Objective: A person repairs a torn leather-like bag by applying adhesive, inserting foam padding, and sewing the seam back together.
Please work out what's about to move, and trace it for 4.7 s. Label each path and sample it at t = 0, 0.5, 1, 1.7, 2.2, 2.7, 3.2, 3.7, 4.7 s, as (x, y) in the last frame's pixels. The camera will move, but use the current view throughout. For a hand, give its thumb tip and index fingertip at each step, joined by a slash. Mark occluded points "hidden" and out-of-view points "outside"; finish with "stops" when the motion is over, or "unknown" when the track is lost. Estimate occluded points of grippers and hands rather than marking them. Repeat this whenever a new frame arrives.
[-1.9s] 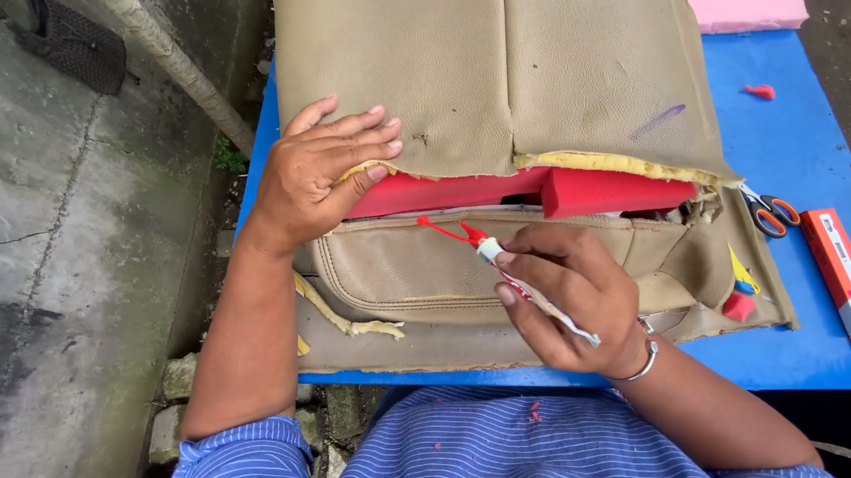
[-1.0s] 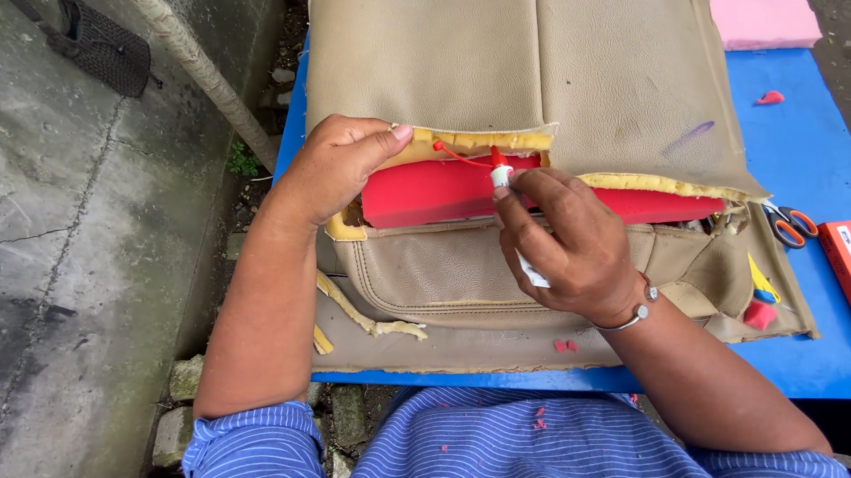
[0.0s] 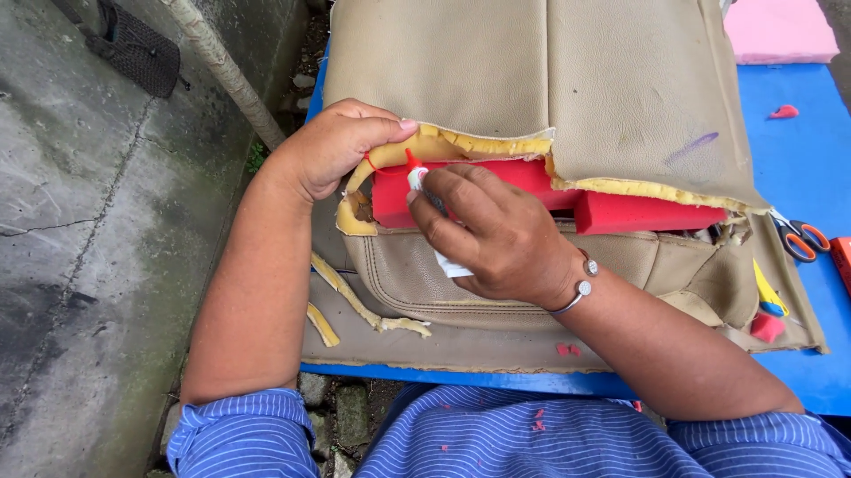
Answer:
white glue tube with red nozzle: (433, 216) (545, 246) (847, 261) (831, 286) stops
beige leather seat cover: (545, 117) (546, 118) (520, 132) (578, 130) (600, 122) (597, 121) (613, 114) (614, 116) (596, 118)
left hand: (406, 138)/(419, 152) (412, 129)/(417, 149) (418, 222)/(435, 158) (641, 212)/(702, 170) (687, 209)/(689, 184) (679, 233)/(692, 191) (740, 221)/(722, 179) (755, 238)/(737, 178) (672, 195)/(688, 177)
right hand: (419, 231)/(403, 207) (527, 233)/(517, 214) (822, 249)/(834, 224) (677, 256)/(690, 221) (737, 253)/(738, 251) (720, 233)/(738, 201) (752, 216)/(749, 211) (779, 218)/(777, 226) (736, 217)/(748, 203)

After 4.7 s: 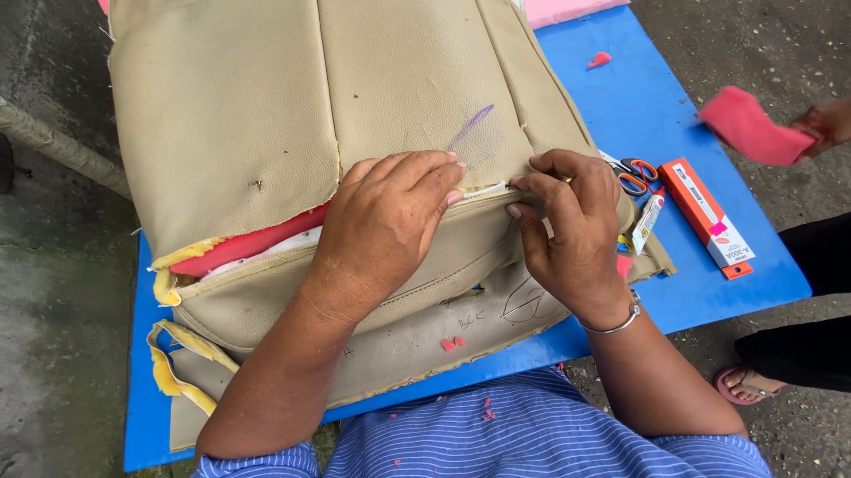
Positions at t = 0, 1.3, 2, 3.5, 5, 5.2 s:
beige leather seat cover: (356, 138) (354, 147) (347, 147) (353, 158) (356, 151) (354, 148)
yellow utility knife: (622, 242) hidden hidden hidden hidden (601, 176)
left hand: (452, 193)/(460, 173) (451, 202)/(458, 202) (409, 209)/(397, 191) (427, 250)/(412, 203) (399, 219)/(400, 219) (399, 222)/(400, 221)
right hand: (518, 196)/(521, 181) (487, 210)/(484, 190) (446, 193)/(426, 181) (443, 238)/(433, 216) (615, 252)/(607, 220) (611, 227)/(604, 197)

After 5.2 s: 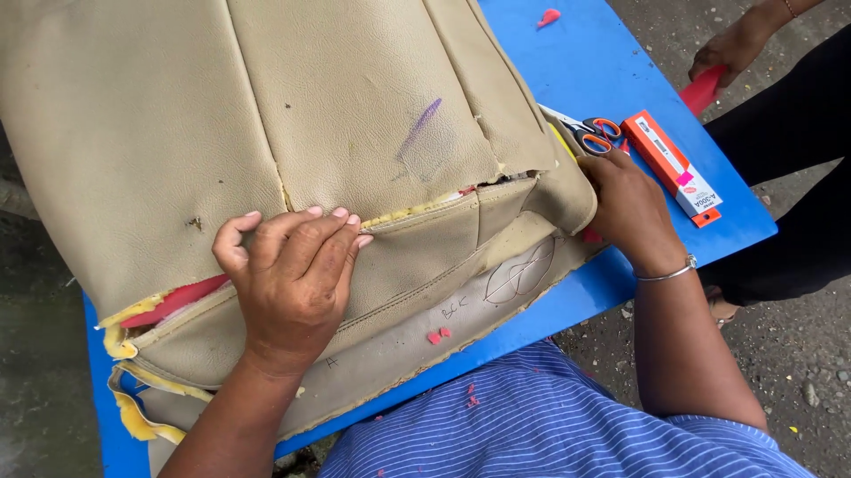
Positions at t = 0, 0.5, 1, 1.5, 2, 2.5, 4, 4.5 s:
beige leather seat cover: (295, 153) (280, 151) (273, 152) (272, 155) (275, 154) (274, 156) (286, 166) (285, 160)
yellow utility knife: (564, 143) (596, 112) (506, 89) (537, 79) (575, 114) (569, 200) (499, 200) (501, 203)
left hand: (359, 226)/(360, 225) (359, 222)/(349, 230) (359, 229)/(345, 229) (356, 226)/(347, 231) (361, 230)/(349, 227) (346, 235)/(349, 225) (384, 226)/(381, 224) (372, 229)/(368, 218)
right hand: (580, 194)/(570, 164) (621, 154)/(592, 126) (530, 150)/(495, 55) (527, 107)/(512, 33) (528, 135)/(573, 94) (546, 194)/(523, 172) (456, 196)/(467, 201) (449, 183)/(448, 185)

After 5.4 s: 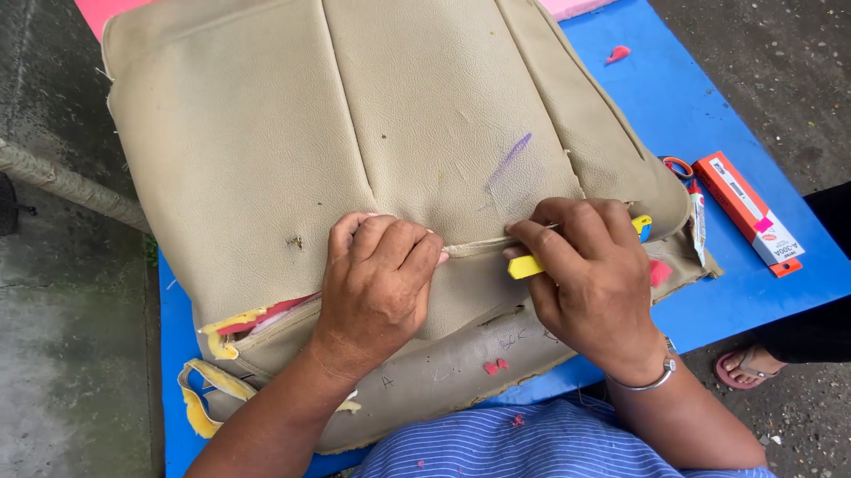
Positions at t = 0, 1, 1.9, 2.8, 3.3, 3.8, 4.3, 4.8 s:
yellow utility knife: (578, 248) (583, 236) (606, 262) (601, 270) (632, 248) (633, 230) (627, 229) (619, 234)
left hand: (432, 244)/(433, 253) (440, 255)/(436, 249) (442, 254)/(437, 252) (437, 253)/(438, 243) (436, 254)/(437, 247) (450, 265)/(484, 228) (492, 248)/(483, 244) (488, 237)/(474, 249)
right hand: (526, 237)/(514, 226) (537, 225)/(534, 215) (561, 232)/(580, 248) (564, 243)/(584, 257) (567, 233)/(567, 210) (585, 208)/(570, 223) (579, 208)/(566, 223) (581, 205)/(567, 217)

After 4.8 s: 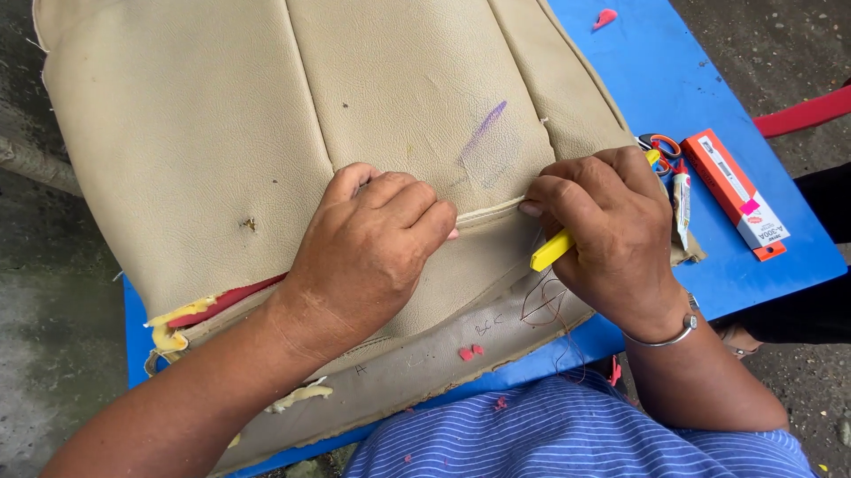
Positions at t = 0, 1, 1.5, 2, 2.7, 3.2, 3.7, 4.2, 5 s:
yellow utility knife: (592, 214) (561, 286) (609, 269) (579, 260) (613, 273) (590, 206) (587, 182) (587, 186) (665, 301)
left hand: (451, 217)/(436, 231) (450, 213)/(436, 215) (447, 211)/(436, 215) (448, 208)/(435, 217) (446, 212)/(435, 218) (450, 219)/(437, 216) (413, 247)/(394, 217) (412, 260)/(381, 237) (379, 218)/(377, 227)
right hand: (554, 182)/(537, 195) (555, 290)/(524, 258) (592, 252)/(586, 256) (552, 230)/(557, 244) (582, 209)/(564, 193) (537, 195)/(534, 195) (534, 156)/(539, 163) (537, 159)/(545, 160) (626, 231)/(594, 198)

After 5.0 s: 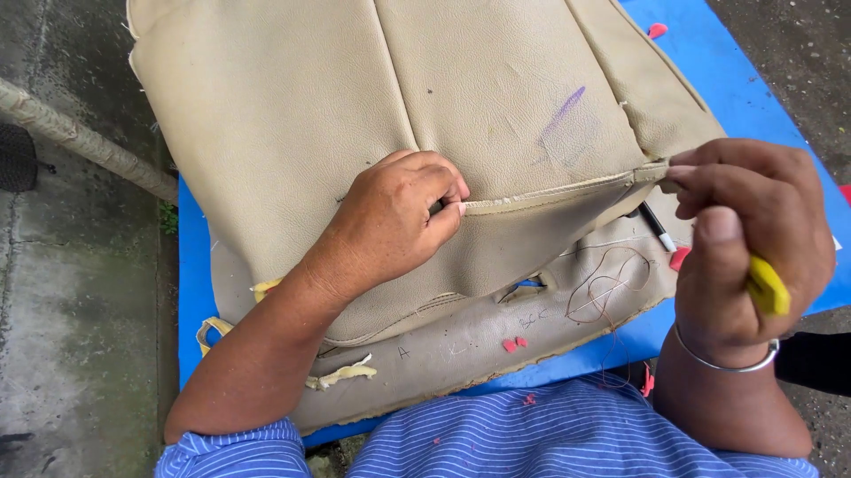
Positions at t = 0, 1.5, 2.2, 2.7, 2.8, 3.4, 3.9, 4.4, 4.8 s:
yellow utility knife: (758, 276) (547, 262) (634, 242) (567, 247) (636, 212) (682, 180) (636, 157) (648, 174) (635, 202)
left hand: (451, 201)/(449, 208) (447, 203)/(448, 205) (448, 201)/(449, 207) (447, 203)/(450, 202) (446, 202)/(449, 207) (444, 210)/(444, 205) (510, 199)/(491, 196) (520, 203)/(533, 200) (521, 198)/(524, 198)
right hand: (725, 206)/(681, 182) (530, 250)/(531, 265) (632, 215)/(611, 230) (554, 226)/(550, 240) (630, 178)/(616, 202) (601, 182)/(603, 168) (634, 162)/(592, 167) (626, 176)/(604, 166) (648, 172)/(604, 207)

